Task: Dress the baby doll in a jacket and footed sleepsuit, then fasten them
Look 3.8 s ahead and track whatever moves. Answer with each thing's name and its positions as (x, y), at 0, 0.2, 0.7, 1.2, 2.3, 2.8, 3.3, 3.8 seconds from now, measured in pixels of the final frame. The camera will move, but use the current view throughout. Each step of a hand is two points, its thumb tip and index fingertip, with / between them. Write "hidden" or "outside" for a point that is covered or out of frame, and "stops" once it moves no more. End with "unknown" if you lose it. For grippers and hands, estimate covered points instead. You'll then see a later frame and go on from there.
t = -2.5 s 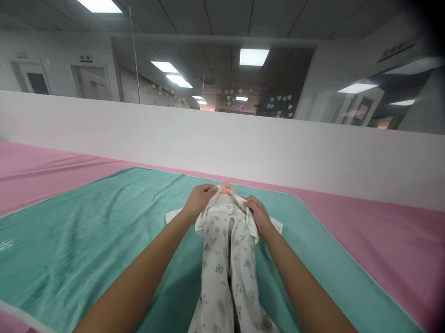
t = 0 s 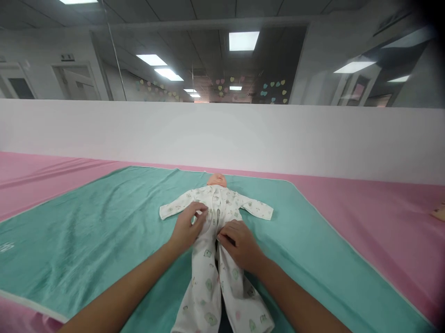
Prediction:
white patterned sleepsuit trousers: (218, 270) (218, 269) (218, 263) (213, 274) (213, 274) (213, 274) (219, 281) (218, 283)
left hand: (204, 212)/(208, 209) (213, 194)/(211, 190) (220, 182)/(221, 179) (196, 201)/(199, 200) (199, 202)/(202, 204) (200, 202)/(202, 203) outside/(211, 315) (182, 300)/(193, 303)
right hand: (222, 235)/(223, 244) (221, 237)/(222, 244) (222, 238)/(215, 235) (228, 206)/(223, 202) (217, 194)/(221, 194) (221, 199)/(217, 193) (237, 246)/(242, 255) (227, 293)/(226, 281)

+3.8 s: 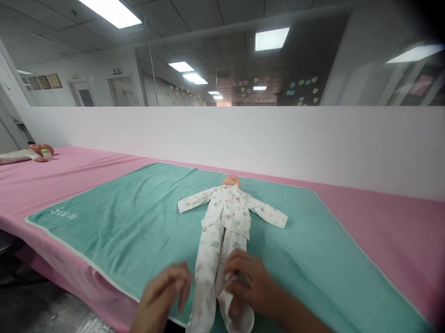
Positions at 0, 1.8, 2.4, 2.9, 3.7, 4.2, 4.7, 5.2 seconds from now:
white patterned baby jacket: (228, 205) (221, 207) (217, 202) (220, 205) (224, 208) (226, 211) stops
white patterned sleepsuit trousers: (220, 273) hidden (221, 262) stops
left hand: (189, 280)/(198, 285) (200, 224)/(198, 224) (210, 230)/(216, 221) (217, 232)/(221, 233) (216, 233)/(220, 234) (222, 190)/(224, 185) (227, 191)/(229, 193) (227, 191)/(226, 193)

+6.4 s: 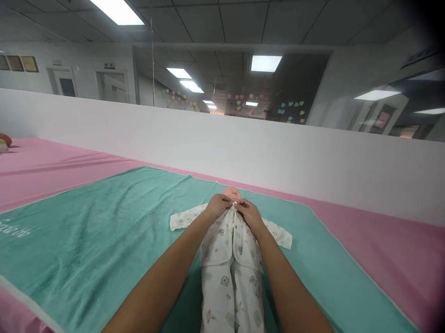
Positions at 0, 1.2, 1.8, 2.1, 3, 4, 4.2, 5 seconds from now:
left hand: (233, 204)/(234, 207) (234, 202)/(230, 208) (231, 204)/(232, 200) (227, 208)/(229, 207) (232, 221)/(233, 220) stops
right hand: (235, 205)/(237, 206) (236, 204)/(233, 206) (235, 204)/(237, 204) (230, 213)/(237, 215) (238, 221)/(237, 218) (239, 218)/(237, 219) (239, 218)/(237, 218) (239, 221)/(238, 214)

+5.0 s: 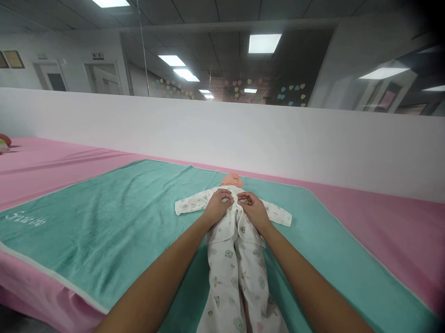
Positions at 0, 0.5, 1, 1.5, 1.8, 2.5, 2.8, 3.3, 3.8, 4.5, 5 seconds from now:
left hand: (232, 199)/(234, 202) (233, 200)/(234, 202) (233, 199)/(234, 201) (234, 198)/(233, 199) (236, 200)/(235, 202) (228, 200)/(233, 200) (228, 208)/(232, 212) (234, 218)/(234, 217) (236, 216)/(239, 208) (232, 213)/(233, 215) (233, 208)/(234, 209)
right hand: (240, 201)/(239, 195) (241, 200)/(238, 195) (239, 202)/(236, 194) (238, 202)/(232, 195) (239, 202)/(232, 196) (239, 200)/(241, 206) (234, 216)/(243, 217) (242, 214)/(244, 220) (247, 213)/(244, 215) (242, 213)/(239, 214) (240, 212)/(238, 213)

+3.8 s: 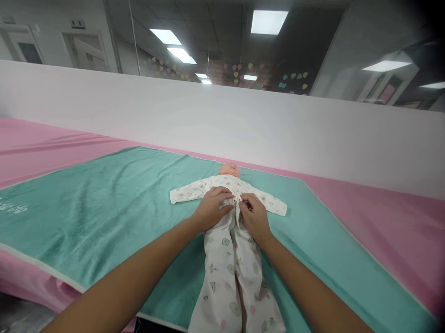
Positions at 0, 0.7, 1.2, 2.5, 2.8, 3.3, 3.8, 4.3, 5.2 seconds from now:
left hand: (233, 206)/(236, 197) (229, 203)/(230, 205) (230, 197)/(231, 199) (230, 202)/(231, 196) (230, 202)/(231, 197) (231, 203)/(236, 200) (231, 205)/(234, 204) stops
right hand: (244, 203)/(241, 205) (239, 202)/(236, 203) (238, 201)/(235, 202) (235, 204)/(233, 205) (234, 205)/(233, 208) (239, 202)/(238, 201) (240, 202)/(240, 201) (239, 203)/(239, 202) (236, 207)/(235, 200)

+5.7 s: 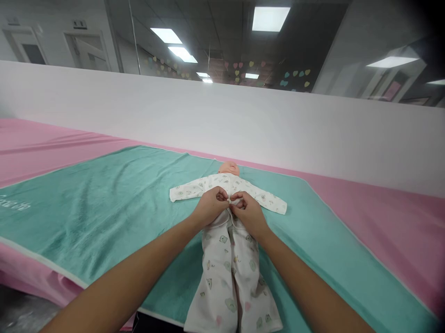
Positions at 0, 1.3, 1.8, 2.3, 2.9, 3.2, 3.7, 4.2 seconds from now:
white patterned baby jacket: (229, 192) (230, 192) (229, 192) (229, 193) (230, 194) (232, 194) (238, 198) (240, 200)
left hand: (226, 203)/(227, 199) (229, 202)/(220, 196) (227, 202)/(231, 197) (228, 199)/(230, 201) (228, 202)/(226, 206) (224, 233)/(232, 216) (220, 228)/(222, 220) (228, 224)/(226, 231)
right hand: (232, 205)/(232, 199) (233, 204)/(232, 205) (235, 205)/(231, 207) (235, 202)/(232, 209) (240, 202)/(239, 205) (236, 233)/(240, 231) (240, 236)/(242, 239) (250, 228)/(254, 236)

